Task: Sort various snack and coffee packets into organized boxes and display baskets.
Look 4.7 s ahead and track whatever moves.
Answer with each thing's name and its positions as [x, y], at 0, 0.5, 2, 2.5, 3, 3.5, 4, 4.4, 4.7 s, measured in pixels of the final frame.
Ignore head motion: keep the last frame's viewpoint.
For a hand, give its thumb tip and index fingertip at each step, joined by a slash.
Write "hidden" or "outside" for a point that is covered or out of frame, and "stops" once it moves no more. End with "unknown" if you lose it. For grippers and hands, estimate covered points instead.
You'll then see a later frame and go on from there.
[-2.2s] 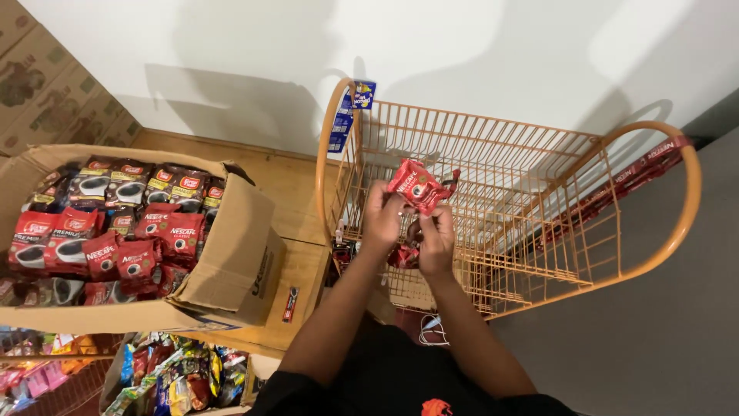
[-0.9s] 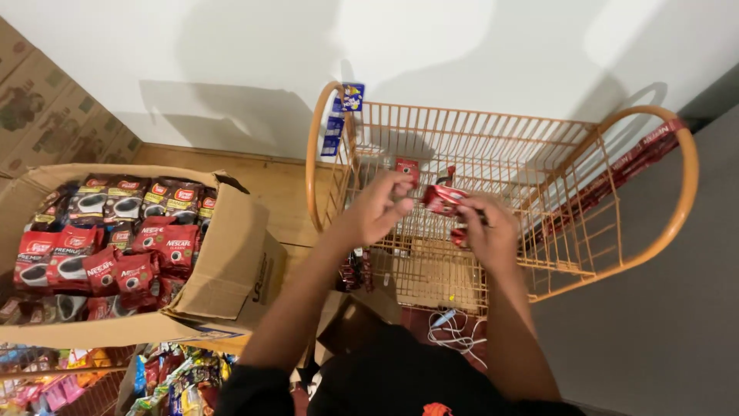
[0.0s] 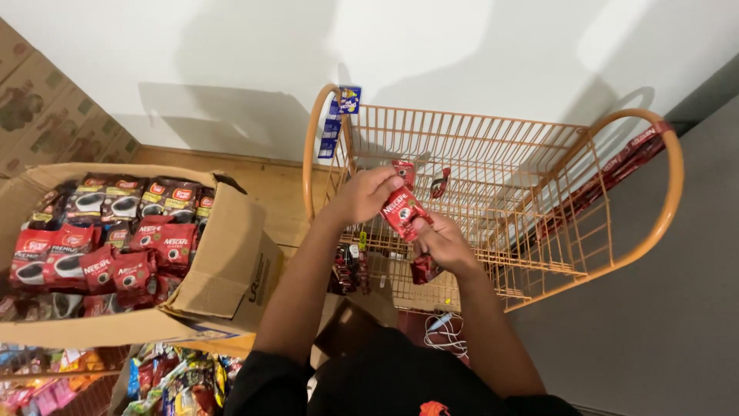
red Nescafe coffee packet: [404, 213] [399, 191] [151, 226] [76, 208] [97, 194] [90, 200] [126, 211] [153, 235] [139, 238]
red Nescafe coffee packet: [424, 268] [407, 261] [43, 251] outside [28, 228] [27, 210] [76, 221] [103, 244] [105, 247]
left hand: [399, 181]/[399, 184] [404, 202]/[402, 190] [55, 257]/[68, 241] outside/[6, 211] [18, 201]/[29, 195] [32, 205]/[43, 195] [74, 231]/[58, 205] [105, 235]/[81, 212] [99, 252]/[93, 230]
right hand: [416, 220]/[412, 234] [418, 211]/[406, 224] [101, 157]/[110, 179] [61, 213]/[90, 213] [69, 207]/[74, 205] [43, 238]/[42, 189] [82, 226]/[98, 202] [135, 248]/[139, 231] [131, 258]/[104, 244]

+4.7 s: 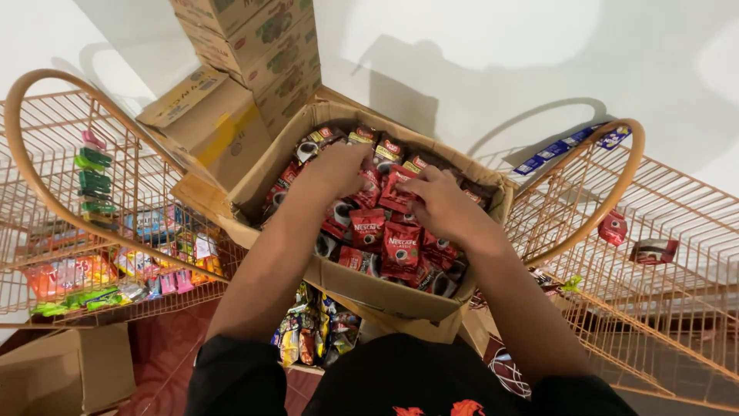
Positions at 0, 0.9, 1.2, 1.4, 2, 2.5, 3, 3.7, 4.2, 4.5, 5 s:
red Nescafe coffee packet: [612, 226] [612, 226] [612, 226] [612, 226] [597, 225] [704, 252] outside outside outside outside outside
left hand: [365, 188]/[367, 165] [593, 275]/[591, 268] [670, 310]/[652, 307] [652, 284]/[641, 274] [603, 222]/[588, 216] [683, 251]/[673, 239] [726, 254]/[709, 253] outside outside outside outside/[736, 252]
right hand: [412, 210]/[397, 188] [566, 209]/[571, 205] [669, 262]/[677, 262] [679, 287]/[681, 289] [642, 279]/[641, 278] [720, 274]/[721, 270] outside outside outside outside outside

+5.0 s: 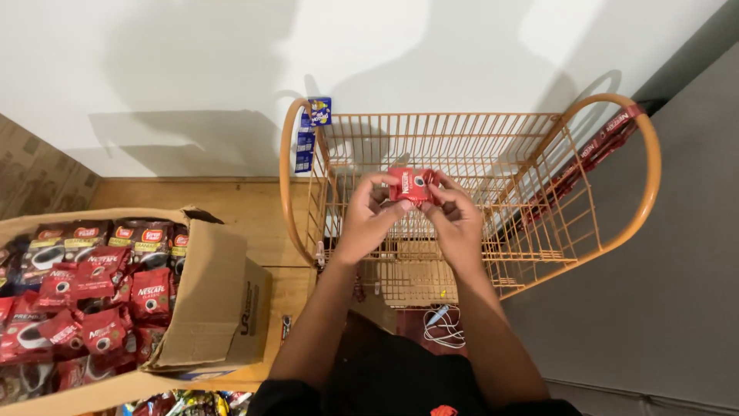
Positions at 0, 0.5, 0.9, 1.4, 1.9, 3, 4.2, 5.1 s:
red Nescafe coffee packet: [412, 185] [413, 184] [416, 191] [404, 206] [395, 230] [408, 253] [406, 242] [405, 254]
red Nescafe coffee packet: [426, 184] [426, 184] [426, 184] [426, 184] [426, 184] [435, 215] [423, 206] [426, 203]
left hand: [407, 201]/[397, 185] [395, 199]/[396, 197] [391, 192]/[384, 182] [390, 183]/[401, 188] [391, 200]/[390, 204] [423, 231]/[419, 233] [405, 207]/[412, 213] [400, 224]/[403, 222]
right hand: [425, 206]/[427, 190] [431, 199]/[430, 191] [460, 195]/[455, 194] [425, 203]/[415, 202] [434, 209]/[445, 177] [437, 197]/[435, 203] [442, 198]/[444, 207] [433, 199]/[441, 190]

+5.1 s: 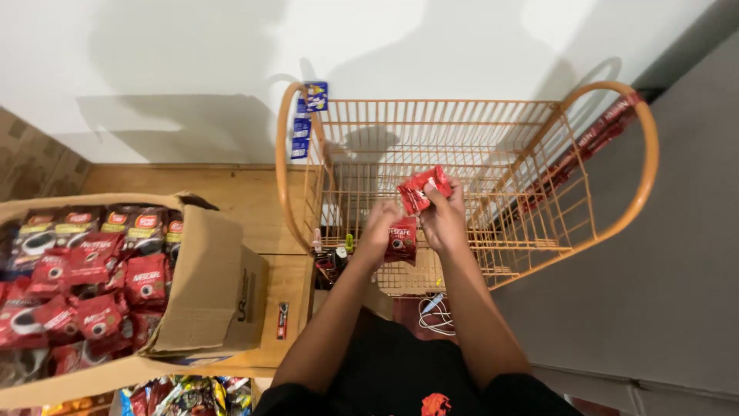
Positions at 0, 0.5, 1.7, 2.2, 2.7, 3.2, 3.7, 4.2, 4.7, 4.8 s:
red Nescafe coffee packet: [401, 240] [294, 262] [46, 274] [44, 272] [35, 274] stops
red Nescafe coffee packet: [424, 190] [317, 196] [83, 238] [100, 252] [108, 238] stops
small red and black coffee stick: [282, 320] hidden hidden hidden hidden hidden hidden [304, 313] [299, 316] [264, 331]
left hand: [397, 210]/[400, 208] [278, 260]/[259, 229] [7, 275]/outside [8, 277]/[1, 264] outside outside [282, 381]/[295, 366] [313, 310]/[323, 318] [336, 321]/[322, 311] [310, 329]/[296, 314]
right hand: [430, 185]/[439, 175] [317, 206]/[331, 173] [53, 261]/[49, 236] [78, 260]/[41, 253] [117, 220]/[115, 206] [274, 209]/[260, 203] [316, 288]/[319, 287] [361, 304]/[361, 308] [325, 303]/[326, 302] [312, 298]/[312, 296]

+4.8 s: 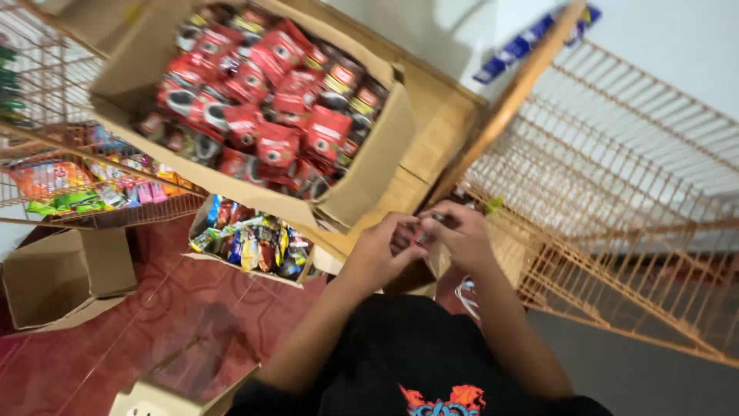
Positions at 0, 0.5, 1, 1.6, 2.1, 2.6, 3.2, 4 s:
strip of red Nescafe stick sachets: hidden hidden hidden [473, 226] [475, 238] [460, 236] [433, 242] [417, 275]
small red and black coffee stick: [416, 232] [305, 71] hidden hidden hidden hidden hidden hidden
left hand: [423, 248]/[415, 227] [236, 135]/[218, 117] [410, 253]/[422, 229] [478, 245]/[477, 210] [477, 253]/[473, 248] [462, 249]/[460, 241] [424, 256]/[425, 248] [358, 268]/[359, 258]
right hand: [427, 220]/[425, 218] [286, 82]/[305, 63] [509, 181]/[506, 180] [496, 229]/[516, 208] [497, 215]/[503, 202] [497, 220]/[509, 204] [433, 232]/[428, 229] [523, 283]/[521, 285]

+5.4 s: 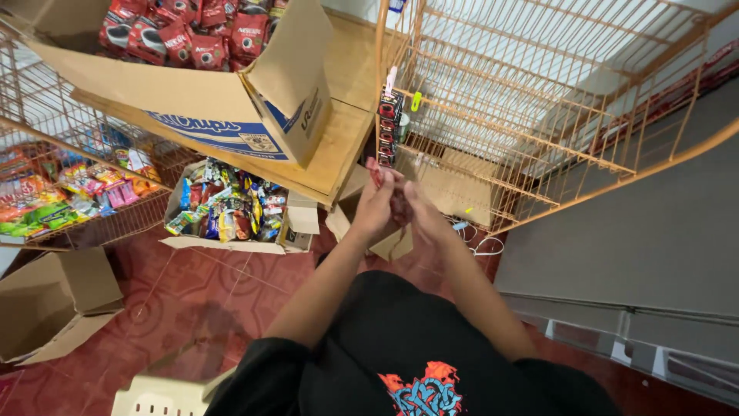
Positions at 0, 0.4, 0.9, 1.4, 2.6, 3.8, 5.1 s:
strip of red Nescafe stick sachets: [388, 192] [373, 195] [413, 215] [410, 250] [371, 216] [409, 226] [362, 207]
left hand: [388, 172]/[401, 175] [344, 145]/[355, 152] [414, 208]/[419, 207] [416, 261]/[405, 243] [374, 195]/[381, 205] [418, 246]/[418, 229] [365, 187]/[365, 187]
right hand: [409, 182]/[393, 179] [415, 207]/[410, 212] [415, 223]/[411, 229] [426, 231]/[419, 249] [400, 231]/[386, 240] [426, 212]/[424, 210] [381, 231]/[377, 210]

